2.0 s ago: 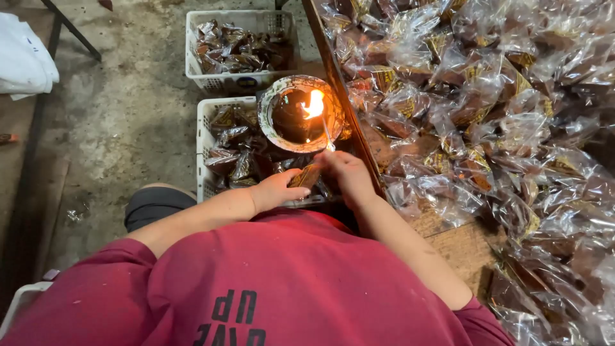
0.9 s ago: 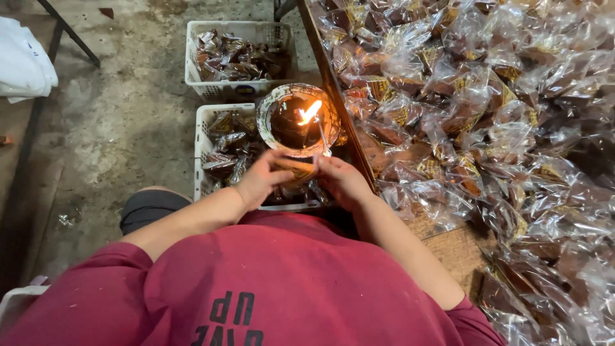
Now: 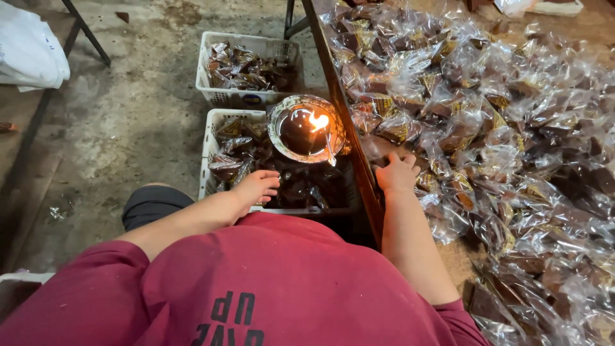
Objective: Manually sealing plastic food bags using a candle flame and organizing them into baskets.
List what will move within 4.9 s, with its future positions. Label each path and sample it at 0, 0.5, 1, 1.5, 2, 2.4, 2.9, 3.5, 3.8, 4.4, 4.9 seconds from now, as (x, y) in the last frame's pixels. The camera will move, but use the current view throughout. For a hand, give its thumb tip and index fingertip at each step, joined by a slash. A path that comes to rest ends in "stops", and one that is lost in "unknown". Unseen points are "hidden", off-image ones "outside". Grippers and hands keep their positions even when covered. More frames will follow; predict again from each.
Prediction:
clear bag of brown sweet: (388, 154) (287, 173) (299, 189) (306, 192) (309, 185) (306, 153) (314, 177) (284, 192) hidden hidden hidden
clear bag of brown sweet: hidden hidden hidden hidden hidden hidden hidden hidden hidden (323, 166) (297, 184)
left hand: (279, 179)/(277, 175) (288, 178)/(288, 168) (297, 181)/(295, 179) (307, 205)/(307, 182) (315, 204)/(307, 185) (306, 160)/(310, 170) (311, 190)/(312, 182) (285, 179)/(275, 174) (280, 188)/(275, 184) (289, 188)/(283, 157) (293, 187)/(294, 172)
right hand: (374, 166)/(387, 160) (302, 181)/(307, 177) (311, 167)/(312, 161) (307, 180)/(309, 188) (319, 167)/(319, 164) (353, 151)/(347, 149) (327, 162)/(324, 164) (312, 169)/(316, 175) (390, 148)/(402, 141) (334, 170)/(343, 158) (310, 181)/(328, 144)

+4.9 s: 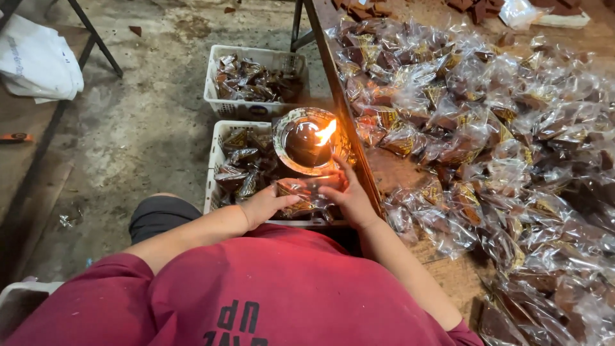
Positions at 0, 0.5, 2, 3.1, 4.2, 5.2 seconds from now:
clear bag of brown sweet: (304, 195) (299, 198) (310, 164) (306, 199) hidden hidden
clear bag of brown sweet: (404, 202) (404, 202) (404, 202) (404, 202) (320, 196) (310, 197)
left hand: (300, 198)/(301, 183) (296, 186)/(290, 184) (312, 177)/(312, 184) (305, 193)/(303, 182) (304, 208)/(294, 172) (298, 191)/(302, 189)
right hand: (317, 193)/(334, 155) (311, 190)/(319, 195) (354, 164)/(348, 163) (310, 188)/(314, 200) (315, 196)/(315, 180) (316, 190)/(315, 159)

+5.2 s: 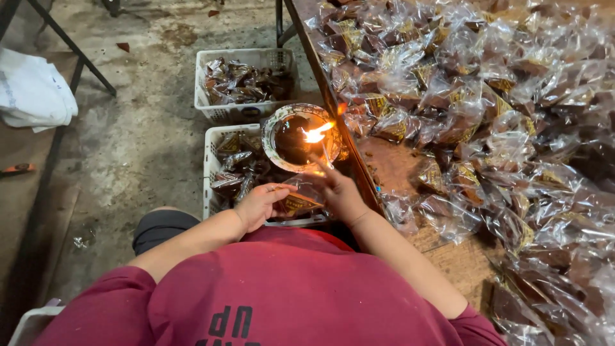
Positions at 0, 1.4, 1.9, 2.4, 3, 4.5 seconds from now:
clear bag of brown sweet: (300, 197) (302, 201) (297, 163) (309, 178) (293, 198) hidden
left hand: (290, 191)/(295, 188) (309, 219)/(306, 194) (297, 170)/(303, 180) (308, 192)/(309, 191) (287, 189)/(294, 182) (289, 194)/(288, 184)
right hand: (307, 189)/(303, 157) (302, 189)/(300, 189) (354, 156)/(347, 155) (321, 165)/(318, 162) (315, 172)/(318, 181) (310, 185)/(331, 151)

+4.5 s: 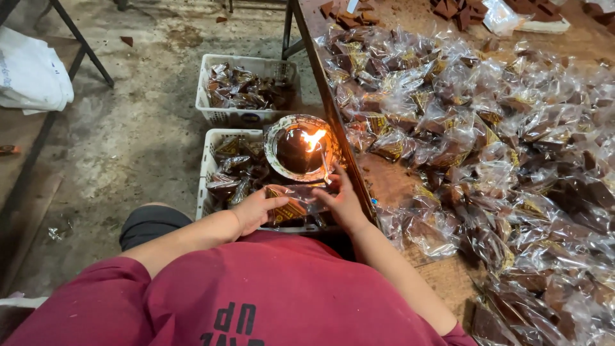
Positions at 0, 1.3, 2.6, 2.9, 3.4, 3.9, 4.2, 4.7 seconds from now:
clear bag of brown sweet: (290, 206) (301, 206) (296, 211) (269, 199) hidden hidden hidden hidden
clear bag of brown sweet: (424, 199) (424, 199) (424, 199) (424, 199) (399, 184) (384, 169) (285, 208) (286, 206)
left hand: (289, 200)/(288, 190) (310, 223)/(301, 203) (298, 201)/(295, 186) (275, 191)/(257, 186) (280, 205)/(276, 200) (283, 196)/(288, 194) (282, 194)/(284, 188) (282, 188)/(287, 188)
right hand: (311, 193)/(334, 162) (315, 187)/(311, 186) (302, 202)/(306, 214) (361, 173)/(369, 167) (394, 192)/(397, 178) (362, 172)/(376, 159) (307, 193)/(310, 189) (321, 183)/(321, 191)

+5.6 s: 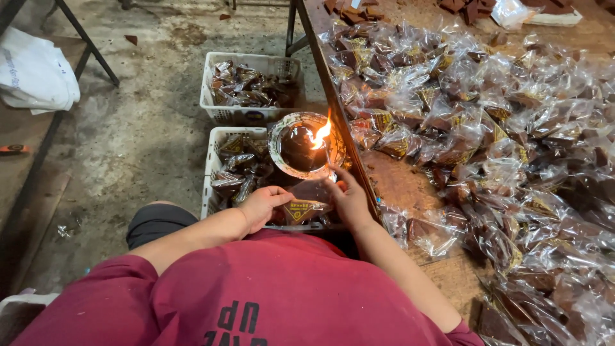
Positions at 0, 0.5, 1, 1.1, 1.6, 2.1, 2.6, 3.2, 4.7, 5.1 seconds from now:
clear bag of brown sweet: (306, 205) (299, 204) (307, 202) (307, 202) (310, 170) (318, 190) (299, 210) hidden hidden hidden
clear bag of brown sweet: hidden hidden hidden hidden hidden hidden hidden hidden (490, 179) (296, 203)
left hand: (292, 194)/(289, 196) (291, 188)/(289, 187) (307, 219)/(302, 200) (308, 220)/(301, 199) (305, 177)/(307, 189) (312, 203)/(312, 202) (297, 198)/(296, 180) (284, 205)/(279, 197) (286, 200)/(286, 192) (296, 219)/(298, 208)
right hand: (325, 183)/(328, 167) (315, 199)/(317, 198) (337, 175)/(335, 181) (328, 180)/(327, 174) (346, 169)/(342, 168) (322, 179)/(320, 179) (306, 195)/(309, 208) (434, 173)/(455, 164) (473, 174)/(505, 170) (300, 224)/(304, 192)

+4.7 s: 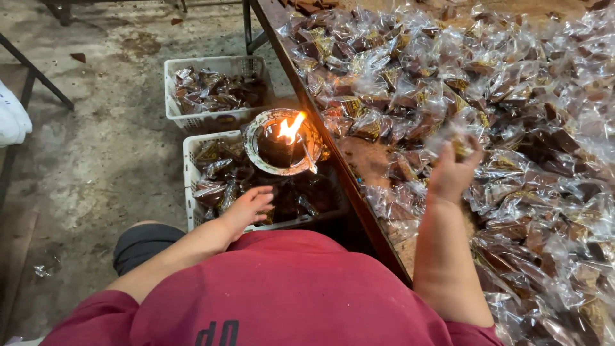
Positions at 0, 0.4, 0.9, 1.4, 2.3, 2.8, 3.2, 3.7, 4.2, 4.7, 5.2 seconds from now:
clear bag of brown sweet: (457, 144) (282, 197) (289, 195) (284, 202) (295, 194) (285, 169) (298, 195) (260, 196) hidden hidden hidden
clear bag of brown sweet: hidden (404, 168) (404, 168) (404, 168) (404, 168) (404, 168) (404, 168) (398, 164) (392, 161) (282, 197) (279, 196)
left hand: (272, 196)/(270, 188) (284, 213)/(285, 202) (285, 197)/(274, 183) (277, 191)/(274, 193) (298, 212)/(292, 198) (291, 171)/(294, 182) (293, 194)/(290, 178) (258, 187)/(243, 182) (269, 196)/(266, 191) (271, 199)/(268, 183) (276, 198)/(273, 186)
right hand: (442, 142)/(470, 134) (289, 217)/(288, 186) (294, 186)/(299, 181) (289, 205)/(293, 189) (318, 168)/(315, 165) (319, 166)/(317, 164) (305, 175)/(302, 179) (347, 157)/(357, 148) (386, 155)/(388, 152) (313, 180)/(310, 183) (293, 200)/(302, 191)

